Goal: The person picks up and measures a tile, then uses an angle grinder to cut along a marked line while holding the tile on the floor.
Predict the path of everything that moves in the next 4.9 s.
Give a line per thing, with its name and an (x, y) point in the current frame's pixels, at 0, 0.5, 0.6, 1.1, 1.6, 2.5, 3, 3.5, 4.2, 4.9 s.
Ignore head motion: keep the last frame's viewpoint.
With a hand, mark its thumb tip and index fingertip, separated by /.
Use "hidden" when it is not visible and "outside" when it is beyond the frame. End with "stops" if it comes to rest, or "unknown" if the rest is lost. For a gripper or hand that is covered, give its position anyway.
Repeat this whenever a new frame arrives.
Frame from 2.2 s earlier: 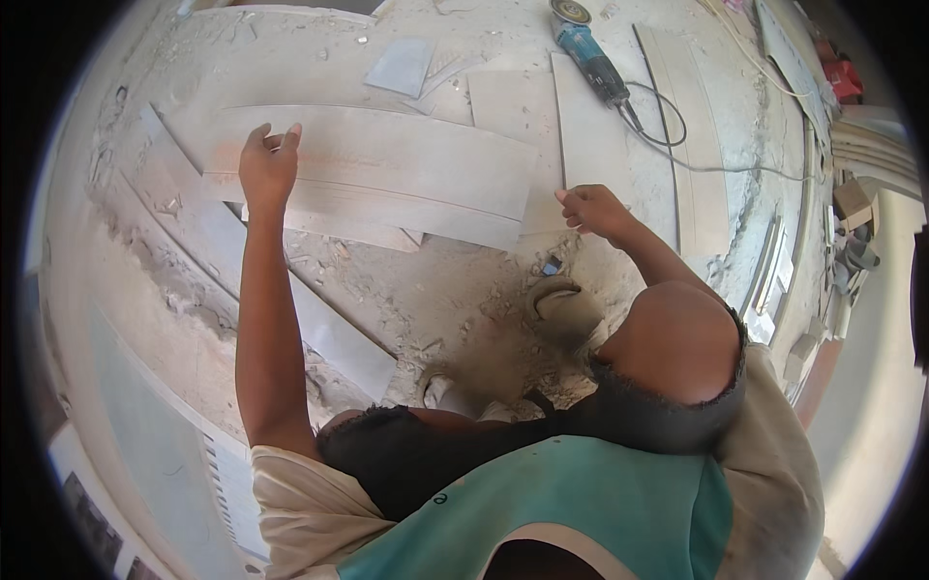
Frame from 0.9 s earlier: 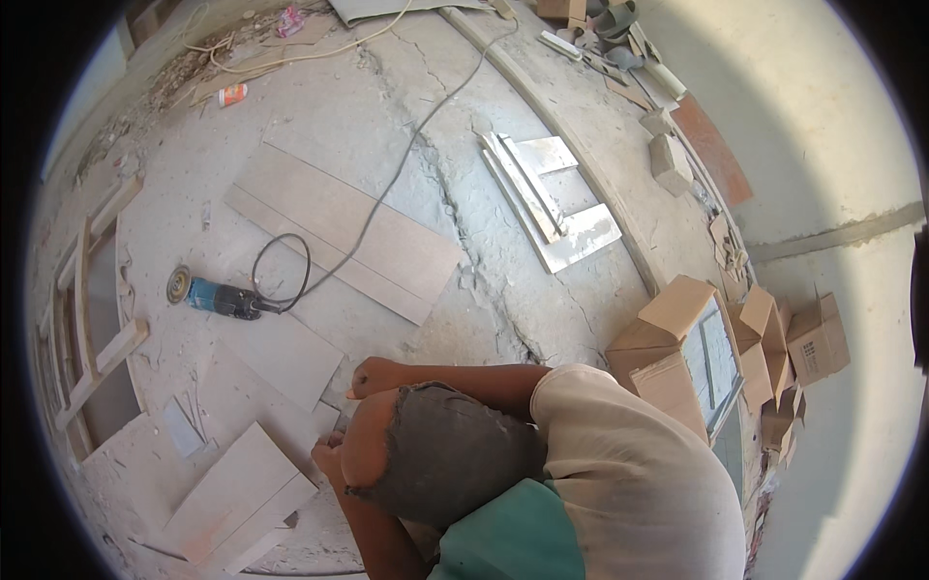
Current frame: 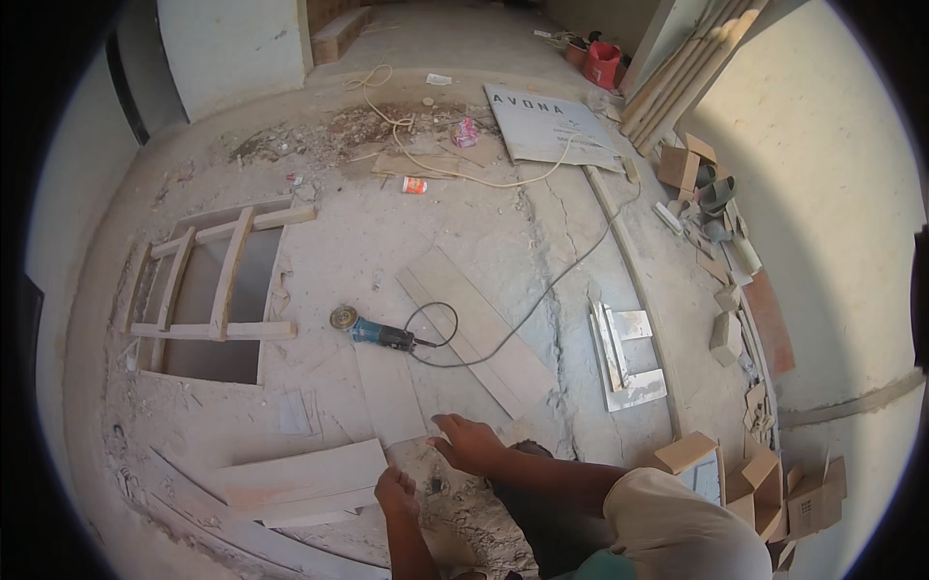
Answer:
pale concrete block: (726, 338) (726, 338) (726, 338) (726, 338) (726, 338) (725, 342) (717, 315) (699, 334) (443, 471) (437, 483)
left hand: (388, 461)/(392, 461) outside outside (294, 552)/(295, 565) (328, 552)/(330, 566) (555, 464)/(555, 476) (532, 553)/(535, 566) outside (511, 562)/(501, 569) (397, 560)/(402, 554)
right hand: (432, 444)/(436, 419) (613, 495)/(624, 488) (656, 522)/(666, 521) outside (733, 463)/(731, 473) (724, 351)/(739, 359) (704, 319)/(728, 325) (707, 332)/(719, 333) (455, 482)/(463, 457) (465, 493)/(468, 466)

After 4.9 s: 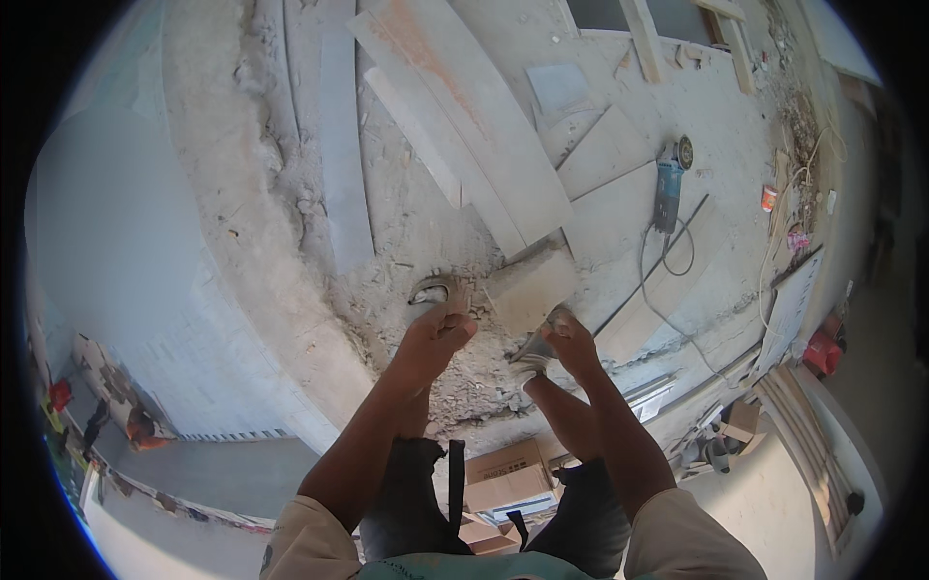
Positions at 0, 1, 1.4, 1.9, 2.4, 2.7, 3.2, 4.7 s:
teal angle grinder: (669, 188) (669, 188) (669, 188) (669, 188) (669, 188) (669, 188) (669, 188) (678, 153)
pale concrete block: (531, 287) (534, 283) (530, 278) (513, 285) (641, 293) (733, 291) (736, 332) (736, 332)
left hand: (472, 328)/(463, 311) (494, 271)/(482, 265) (485, 257)/(491, 246) (457, 265)/(474, 255) (460, 279)/(471, 261) (431, 239)/(420, 208) (517, 91)/(497, 81) (448, 174)/(435, 167)
right hand: (542, 334)/(559, 317) (556, 269)/(566, 255) (568, 266)/(571, 265) (536, 285)/(565, 257) (645, 300)/(692, 265) (749, 301)/(746, 307) (638, 282)/(643, 280) (654, 154)/(682, 167)

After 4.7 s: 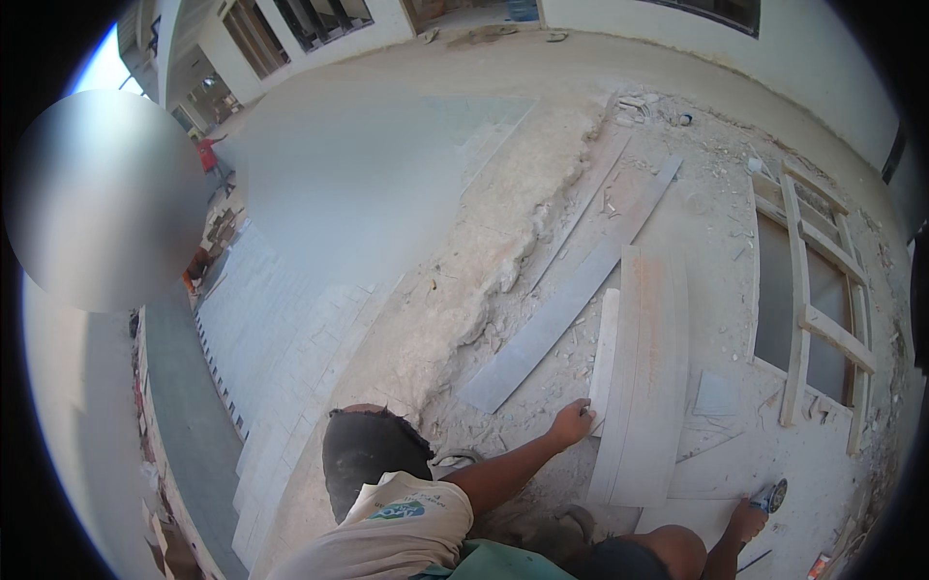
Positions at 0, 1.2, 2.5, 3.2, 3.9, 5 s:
teal angle grinder: (765, 502) (746, 432) (686, 413) (719, 441) (679, 414) (728, 405)
left hand: (592, 413)/(586, 404) (607, 407)/(599, 399) (676, 397)/(681, 401) (647, 381)/(642, 379) (680, 411)/(676, 399) (678, 463)/(667, 463)
right hand: (745, 498)/(761, 517) (706, 468)/(719, 471) (649, 444)/(675, 435) (683, 451)/(693, 453) (636, 440)/(664, 427) (703, 409)/(706, 415)

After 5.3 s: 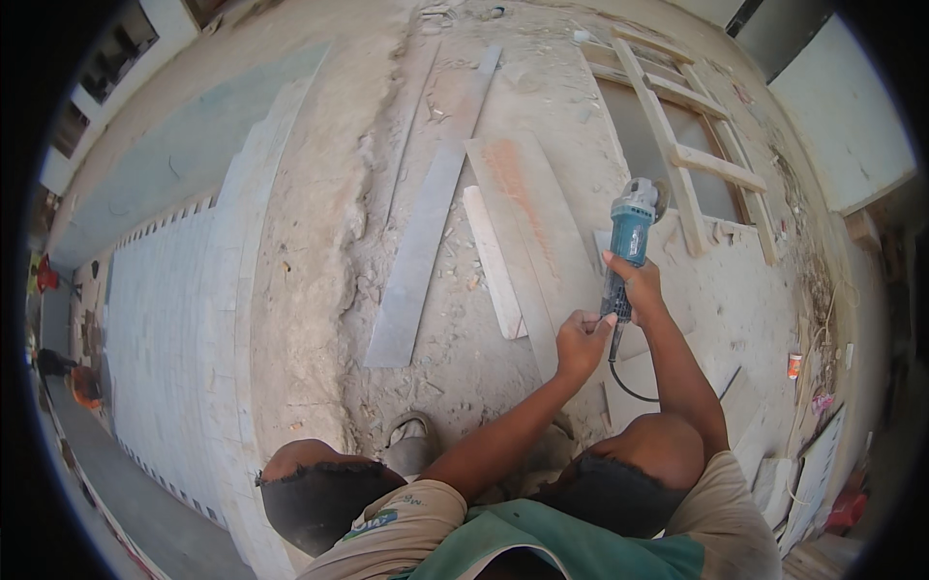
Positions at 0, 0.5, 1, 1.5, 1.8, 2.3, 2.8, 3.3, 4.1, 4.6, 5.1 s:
teal angle grinder: (629, 241) (616, 232) (517, 162) (476, 160) (474, 156) (473, 154) (473, 154) (473, 154) (474, 157) (476, 162) (476, 165)
left hand: (611, 317)/(599, 321) (554, 294)/(526, 283) (513, 289)/(487, 282) (508, 294)/(485, 285) (512, 292)/(485, 283) (515, 292)/(485, 285) unknown
right hand: (608, 256)/(613, 259) (593, 243)/(600, 248) (496, 184)/(512, 190) (457, 181)/(480, 187) (455, 176)/(478, 181) (453, 169)/(480, 178) (453, 169)/(478, 176) (453, 169)/(476, 175) (454, 170)/(479, 178) (457, 179)/(479, 186) (457, 184)/(482, 190)

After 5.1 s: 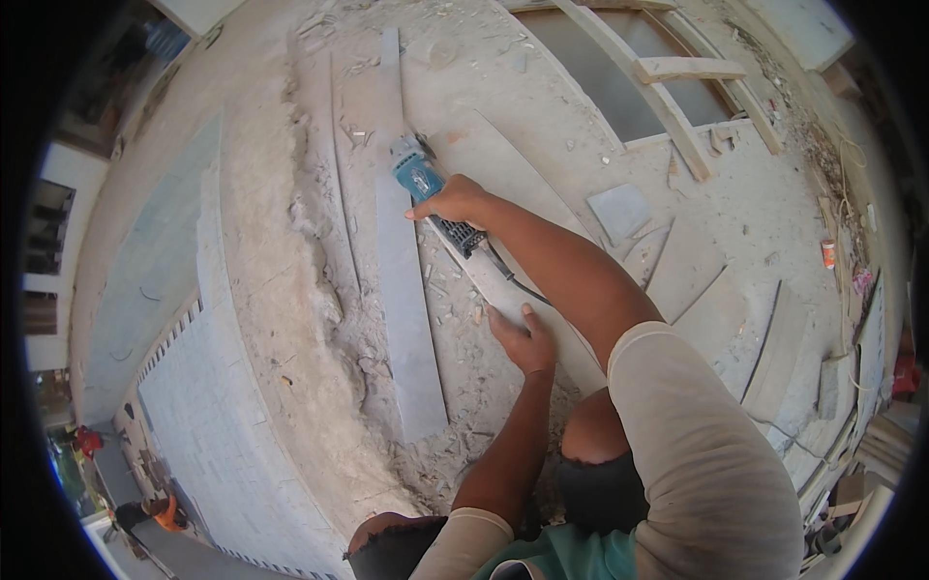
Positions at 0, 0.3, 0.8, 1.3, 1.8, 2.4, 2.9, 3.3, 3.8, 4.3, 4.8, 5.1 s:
teal angle grinder: (424, 184) (422, 185) (425, 184) (432, 193) (431, 193) (441, 205) (441, 205) (441, 205) (447, 216) (449, 215) (451, 216) (459, 228)
right hand: (412, 219)/(443, 205) (412, 218)/(443, 205) (415, 218)/(443, 207) (420, 230)/(450, 218) (421, 228)/(449, 218) (434, 242)/(461, 232) (433, 244)/(461, 232) (433, 242)/(459, 229) (439, 255)/(468, 238) (442, 252)/(467, 239) (443, 253)/(470, 240) (452, 268)/(479, 251)

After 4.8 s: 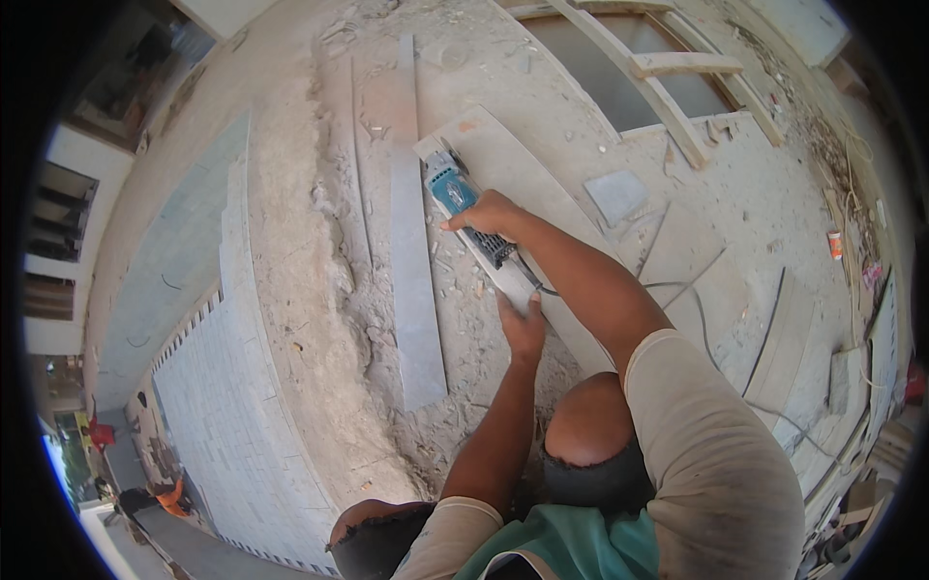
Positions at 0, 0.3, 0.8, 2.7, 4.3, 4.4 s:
teal angle grinder: (456, 197) (462, 207) (464, 209) (476, 223) (493, 241) (490, 242)
left hand: (533, 297)/(498, 287) (532, 297)/(500, 285) (535, 296)/(502, 285) (542, 308)/(518, 291) (491, 297)/(505, 303) (518, 319)/(527, 328)
right hand: (447, 229)/(474, 221) (455, 241)/(482, 230) (458, 242)/(483, 232) (469, 257)/(496, 246) (484, 278)/(512, 265) (485, 280)/(514, 266)

